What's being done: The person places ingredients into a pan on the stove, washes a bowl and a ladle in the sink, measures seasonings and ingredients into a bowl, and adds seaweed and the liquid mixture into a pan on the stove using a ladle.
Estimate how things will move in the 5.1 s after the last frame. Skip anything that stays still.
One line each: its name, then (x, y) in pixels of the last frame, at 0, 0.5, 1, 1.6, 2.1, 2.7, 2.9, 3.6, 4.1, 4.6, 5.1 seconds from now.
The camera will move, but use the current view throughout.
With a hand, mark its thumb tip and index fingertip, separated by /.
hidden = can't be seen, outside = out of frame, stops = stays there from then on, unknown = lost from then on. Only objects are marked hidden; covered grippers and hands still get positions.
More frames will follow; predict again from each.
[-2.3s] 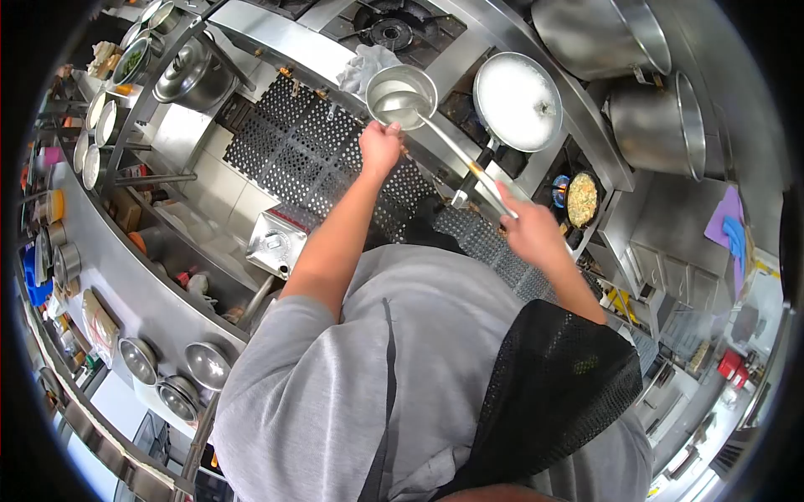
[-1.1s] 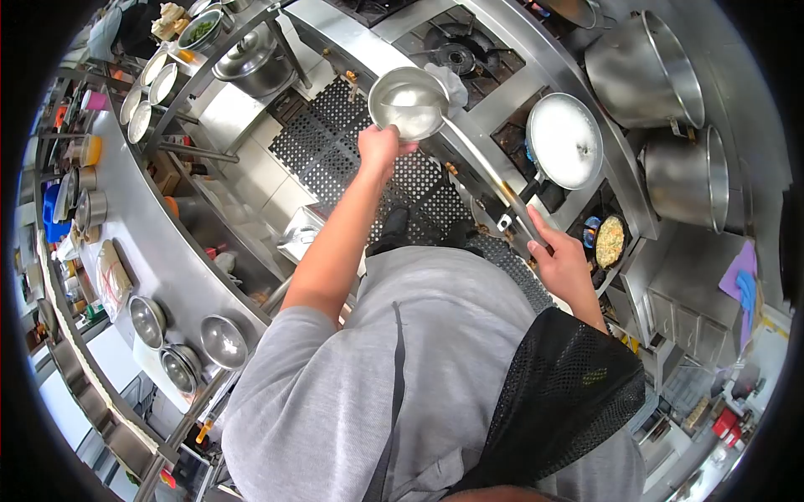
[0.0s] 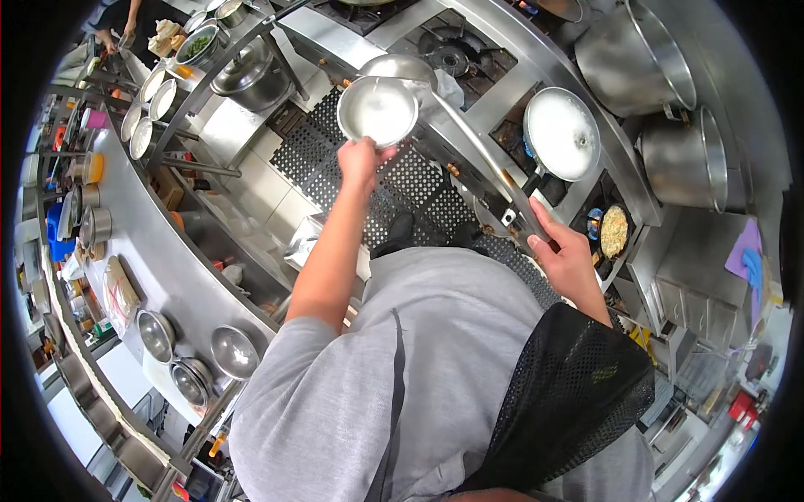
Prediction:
small steel bowl: (378, 112) (387, 122) (374, 119) (371, 117) (389, 113) (381, 113) (377, 123) (374, 116) (352, 126) (366, 119) (372, 123)
left hand: (372, 143)/(375, 138) (371, 147)/(376, 143) (365, 145)/(368, 140) (369, 144)/(372, 136) (374, 144)/(378, 139) (364, 143)/(367, 136) (362, 148)/(366, 143) (359, 144)/(362, 141) (344, 152)/(349, 147) (349, 149)/(353, 144) (354, 149)/(360, 144)

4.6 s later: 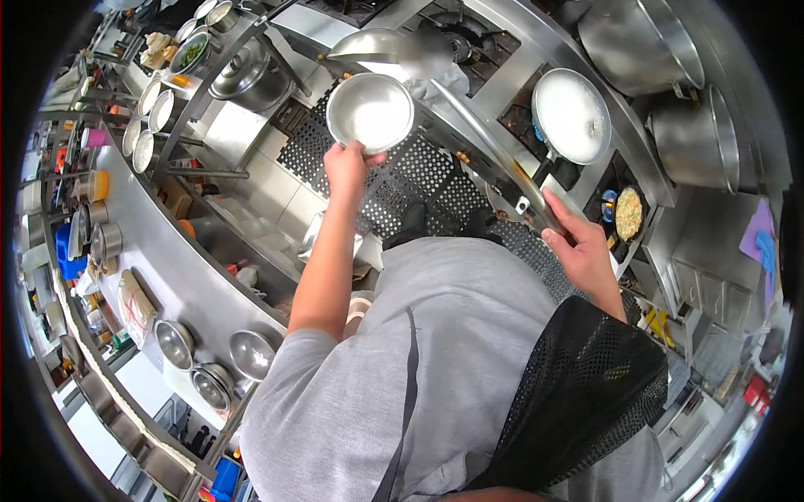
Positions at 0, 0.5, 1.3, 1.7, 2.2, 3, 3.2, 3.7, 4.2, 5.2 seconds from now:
small steel bowl: (369, 113) (375, 117) (372, 114) (396, 118) (400, 107) (416, 105) (401, 104) (412, 100) (410, 99) (607, 65)
long-handled steel ladle: (465, 115) (474, 114) (480, 137) (500, 128) (508, 122) (515, 114) (514, 114) (518, 115) (528, 113) (626, 177)
left hand: (354, 146)/(358, 140) (359, 145)/(365, 139) (366, 145)/(367, 140) (383, 144)/(387, 141) (392, 137)/(395, 131) (401, 133)/(405, 129) (394, 132)/(397, 127) (397, 128)/(399, 123) (401, 127)/(404, 123) (585, 72)/(583, 76)
right hand: (549, 236)/(548, 193) (552, 240)/(553, 197) (556, 255)/(556, 212) (563, 256)/(567, 216) (570, 249)/(576, 209) (575, 244)/(581, 204) (576, 245)/(582, 206) (577, 247)/(584, 206) (582, 247)/(591, 207) (619, 236)/(630, 213)

